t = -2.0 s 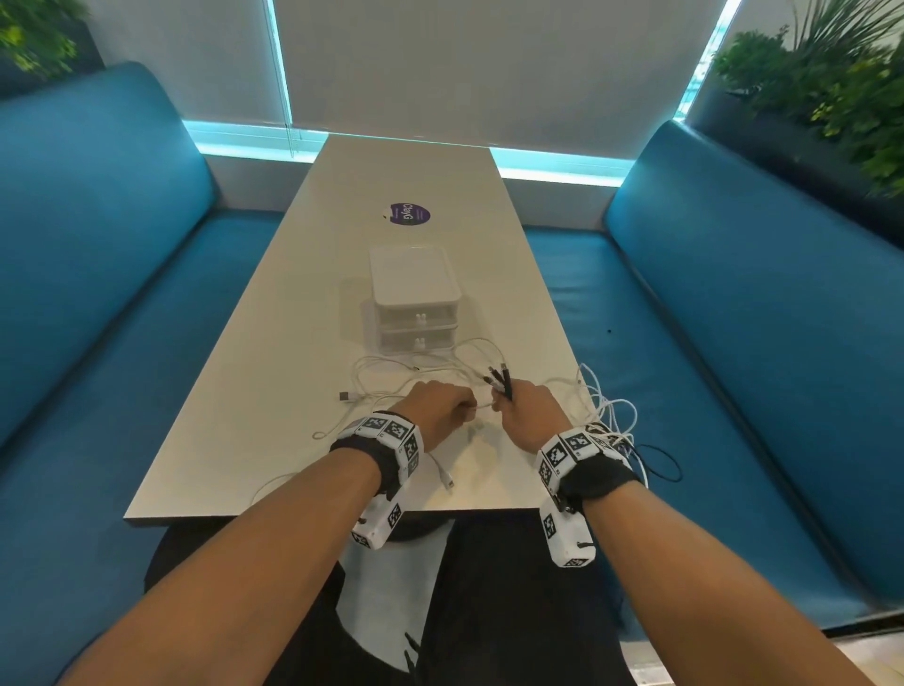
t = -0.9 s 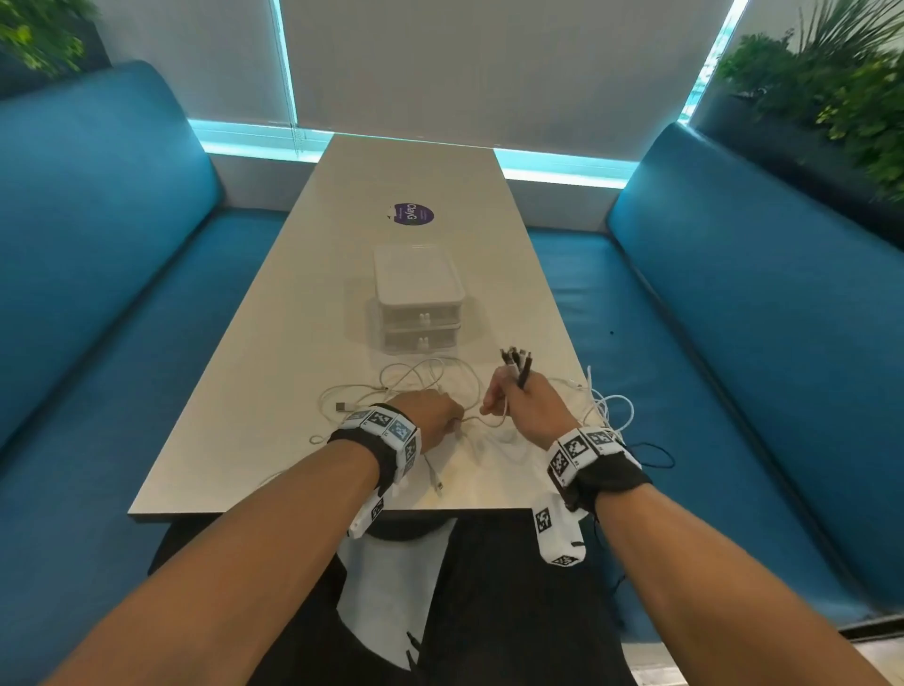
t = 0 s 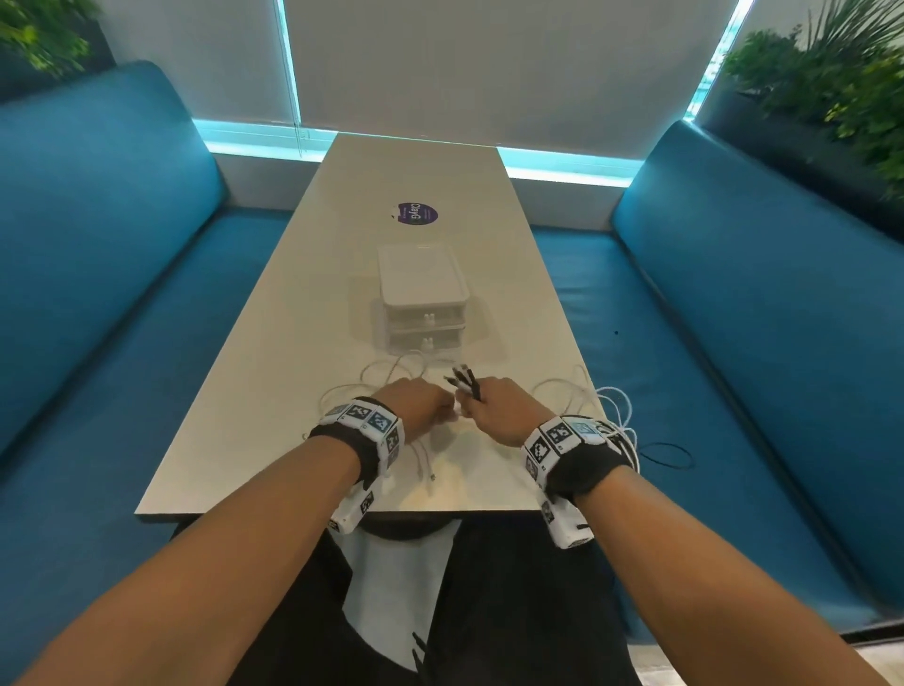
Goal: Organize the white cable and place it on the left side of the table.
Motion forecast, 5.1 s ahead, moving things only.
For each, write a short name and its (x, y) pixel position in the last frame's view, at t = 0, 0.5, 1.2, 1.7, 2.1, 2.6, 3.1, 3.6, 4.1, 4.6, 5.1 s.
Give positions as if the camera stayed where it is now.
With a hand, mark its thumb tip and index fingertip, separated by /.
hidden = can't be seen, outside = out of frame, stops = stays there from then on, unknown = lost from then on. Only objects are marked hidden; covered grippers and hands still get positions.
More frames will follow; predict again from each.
bundle of black and white cables: (469, 383) (521, 359) (486, 379) (497, 382) (502, 382) (512, 380) (549, 385) (530, 382) (501, 385) (518, 373) (513, 389)
white cable: (455, 412) (476, 397) (461, 389) (471, 391) (472, 386) (479, 382) (502, 385) (482, 386) (467, 388) (475, 394) (477, 391)
left hand: (450, 411)/(440, 420) (446, 395)/(444, 406) (446, 384)/(437, 395) (453, 389)/(446, 401) (457, 381)/(449, 392) (458, 374)/(450, 380) (460, 373)/(458, 378) (429, 378)/(436, 382) (447, 382)/(437, 386) (442, 385)/(442, 389) (440, 385)/(449, 394)
right hand: (460, 393)/(465, 415) (515, 369)/(514, 379) (483, 390)/(482, 397) (494, 390)/(497, 399) (496, 389)/(500, 400) (515, 386)/(515, 396) (563, 399)/(556, 398) (527, 389)/(532, 397) (497, 395)/(495, 399) (511, 376)/(512, 370) (512, 393)/(514, 397)

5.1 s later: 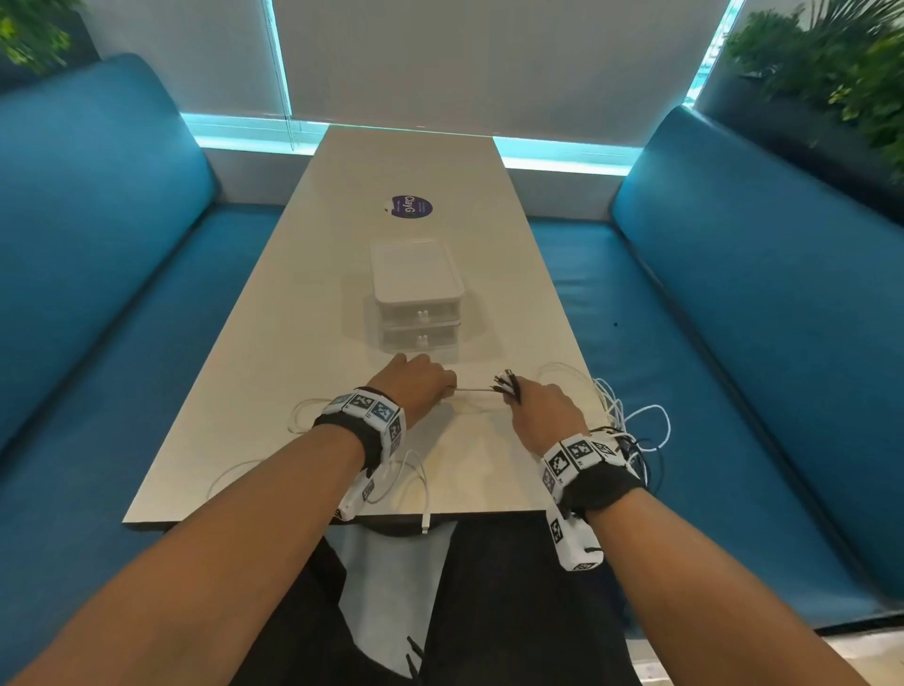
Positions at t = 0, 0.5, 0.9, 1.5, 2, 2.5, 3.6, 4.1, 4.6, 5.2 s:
bundle of black and white cables: (510, 386) (521, 379) (514, 386) (527, 397) (583, 404) (567, 381) (535, 336) (502, 354) (504, 348) (495, 341)
white cable: (473, 389) (484, 404) (480, 382) (476, 382) (543, 375) (521, 382) hidden hidden hidden hidden
white cable: hidden hidden hidden (345, 438) (372, 430) (384, 422) (451, 361) (367, 387) (469, 397) (380, 391)
left hand: (435, 383)/(445, 393) (447, 379)/(453, 385) (453, 373)/(451, 377) (347, 379)/(378, 357) (370, 404)/(388, 386) (361, 371)/(383, 361) (438, 362)/(440, 366) (465, 405)/(478, 389) (441, 399)/(454, 409) (480, 415)/(481, 433)
right hand: (509, 391)/(511, 394) (515, 384)/(518, 384) (511, 392)/(512, 396) (529, 398)/(532, 402) (591, 408)/(594, 425) (567, 391)/(579, 387) (532, 347)/(516, 362) (485, 367)/(482, 385) (492, 351)/(489, 375) (480, 344)/(476, 376)

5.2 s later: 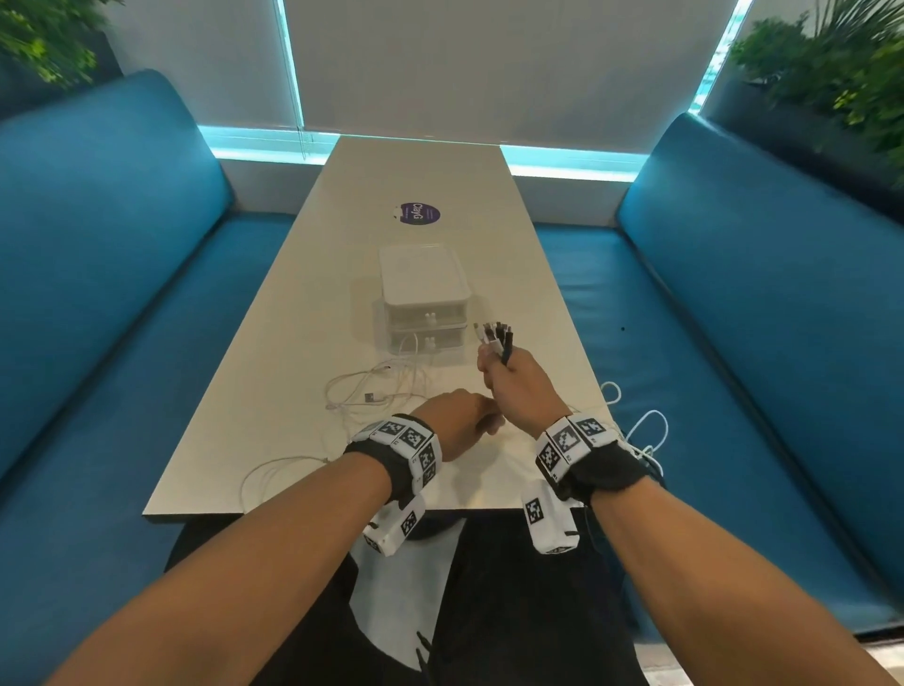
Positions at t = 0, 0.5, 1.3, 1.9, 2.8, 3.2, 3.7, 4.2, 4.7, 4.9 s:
bundle of black and white cables: (500, 341) (506, 365) (513, 373) (502, 385) (527, 371) (478, 384) (493, 379) (520, 384) (494, 382) (527, 381)
white cable: (388, 389) (481, 410) (472, 405) (471, 396) (474, 386) (461, 387) (469, 395) (471, 397) (474, 391) (483, 390)
left hand: (486, 414)/(487, 432) (461, 405)/(457, 416) (436, 394)/(434, 402) (446, 394)/(442, 400) (422, 387)/(426, 398) (451, 389)/(454, 396) (451, 394)/(440, 400) (429, 393)/(424, 404) (463, 387)/(453, 394) (444, 379)/(437, 389)
right hand: (486, 344)/(482, 375) (503, 379)/(501, 386) (509, 381)/(509, 389) (501, 394)/(503, 401) (530, 381)/(525, 386) (479, 397)/(473, 395) (490, 387)/(491, 391) (518, 396)/(521, 401) (496, 396)/(491, 401) (527, 393)/(529, 399)

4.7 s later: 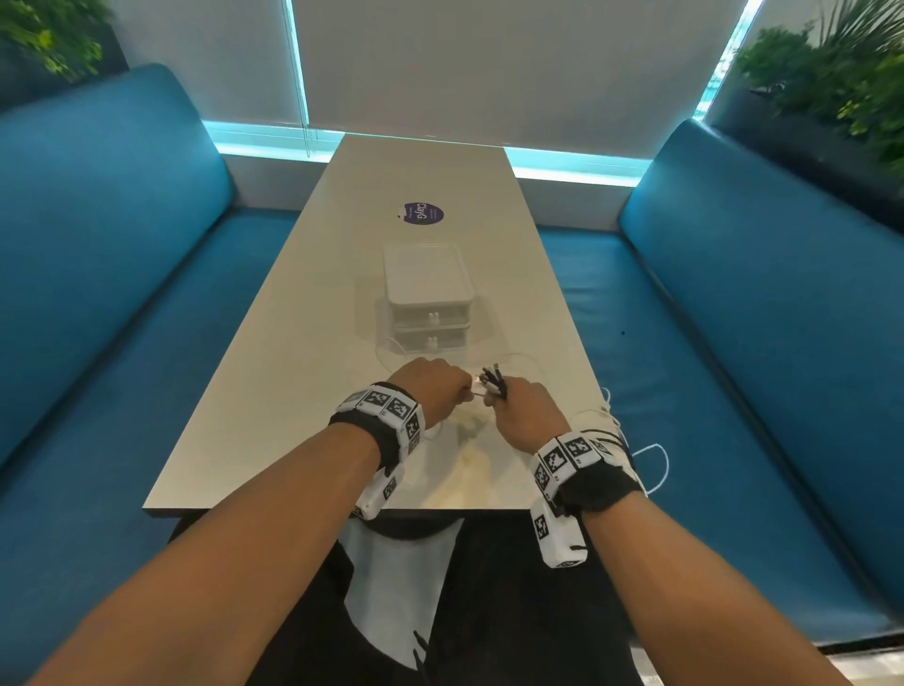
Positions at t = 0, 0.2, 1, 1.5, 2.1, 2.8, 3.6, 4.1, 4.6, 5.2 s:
bundle of black and white cables: (496, 383) (529, 382) (524, 374) (503, 374) (527, 376) (536, 377) (542, 379) (591, 372) (529, 395) (515, 385)
white cable: (476, 392) (485, 391) (485, 379) (484, 385) (486, 391) (493, 405) (507, 394) (554, 378) hidden hidden
white cable: hidden hidden hidden hidden hidden (439, 392) (460, 402) (447, 382) (396, 378) (391, 397)
left hand: (465, 387)/(455, 394) (447, 379)/(440, 389) (460, 379)/(449, 385) (451, 385)/(460, 394) (457, 392)/(435, 398) (411, 398)/(408, 412) (459, 366)/(473, 361) (435, 409)/(423, 389) (435, 399)/(456, 405) (495, 390)/(485, 369)
right hand: (498, 397)/(492, 402) (529, 395)/(530, 400) (527, 382)/(523, 387) (506, 382)/(506, 386) (528, 386)/(527, 390) (546, 387)/(540, 386) (543, 392)/(533, 397) (592, 386)/(592, 389) (529, 404)/(519, 389) (502, 390)/(495, 405)

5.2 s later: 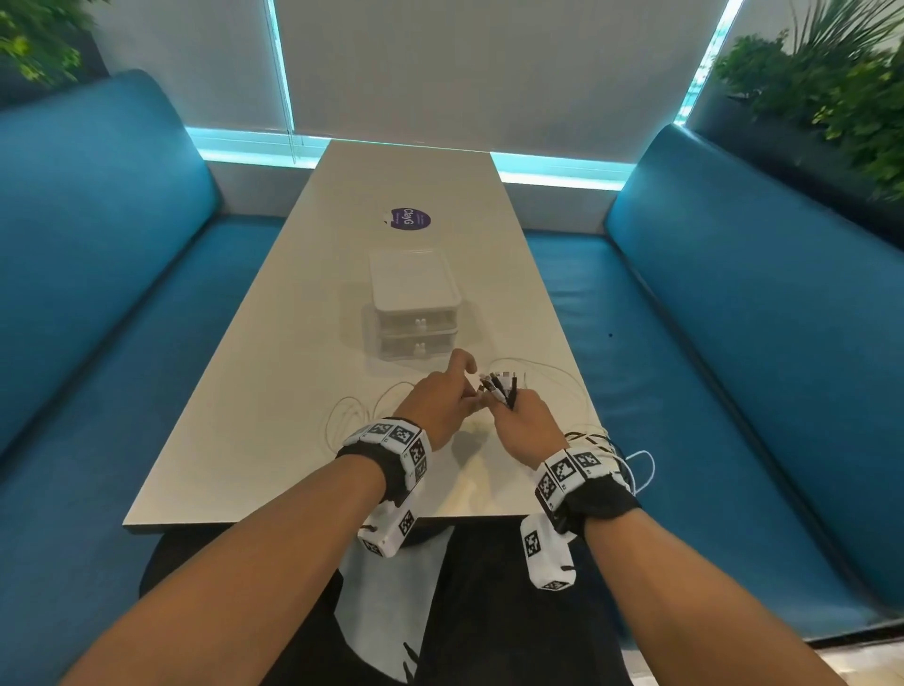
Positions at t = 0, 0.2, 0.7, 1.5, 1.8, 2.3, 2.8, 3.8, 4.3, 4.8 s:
bundle of black and white cables: (503, 390) (503, 391) (500, 386) (488, 379) (473, 379) (481, 396) (459, 392) (490, 397) (479, 397) (464, 388)
white cable: (379, 405) (379, 403) (373, 418) (464, 423) (459, 419) (445, 422) (430, 387) (437, 412) (444, 406) (412, 454)
left hand: (483, 395)/(472, 374) (480, 399)/(473, 374) (465, 405)/(469, 416) (443, 424)/(437, 440) (443, 415)/(441, 432) (412, 411)/(404, 423) (435, 412)/(437, 424) (390, 404)/(385, 421) (422, 405)/(412, 416) (420, 394)/(422, 370)
right hand: (490, 395)/(483, 411) (482, 394)/(480, 411) (478, 390)/(478, 406) (481, 379)/(482, 408) (459, 379)/(461, 408) (480, 408)/(483, 412) (453, 401)/(446, 413) (487, 406)/(488, 413) (480, 408)/(476, 408) (457, 398)/(451, 395)

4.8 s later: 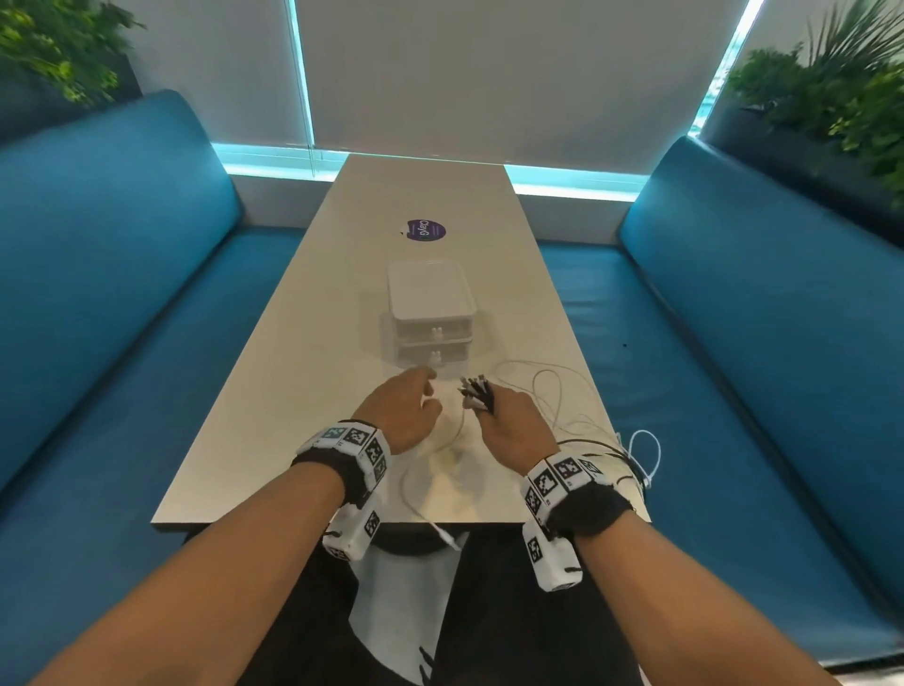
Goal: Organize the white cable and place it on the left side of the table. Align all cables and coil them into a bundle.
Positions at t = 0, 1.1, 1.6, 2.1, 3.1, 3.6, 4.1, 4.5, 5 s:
bundle of black and white cables: (479, 395) (457, 396) (454, 384) (453, 379) (476, 339) (502, 340) (512, 347) (488, 316) (520, 354)
left hand: (436, 401)/(438, 377) (464, 378)/(455, 407) (451, 351)/(443, 379) (451, 340)/(438, 372) (489, 338)/(481, 374) (494, 347)/(491, 344) (510, 331)/(504, 331) (481, 278)/(476, 296) (516, 322)/(509, 331)
right hand: (473, 405)/(466, 402) (415, 454)/(434, 410) (442, 400)/(444, 389) (457, 393)/(474, 417) (482, 384)/(479, 391) (486, 396)/(496, 384) (546, 408)/(554, 404) (538, 374)/(549, 380) (635, 425)/(631, 433)

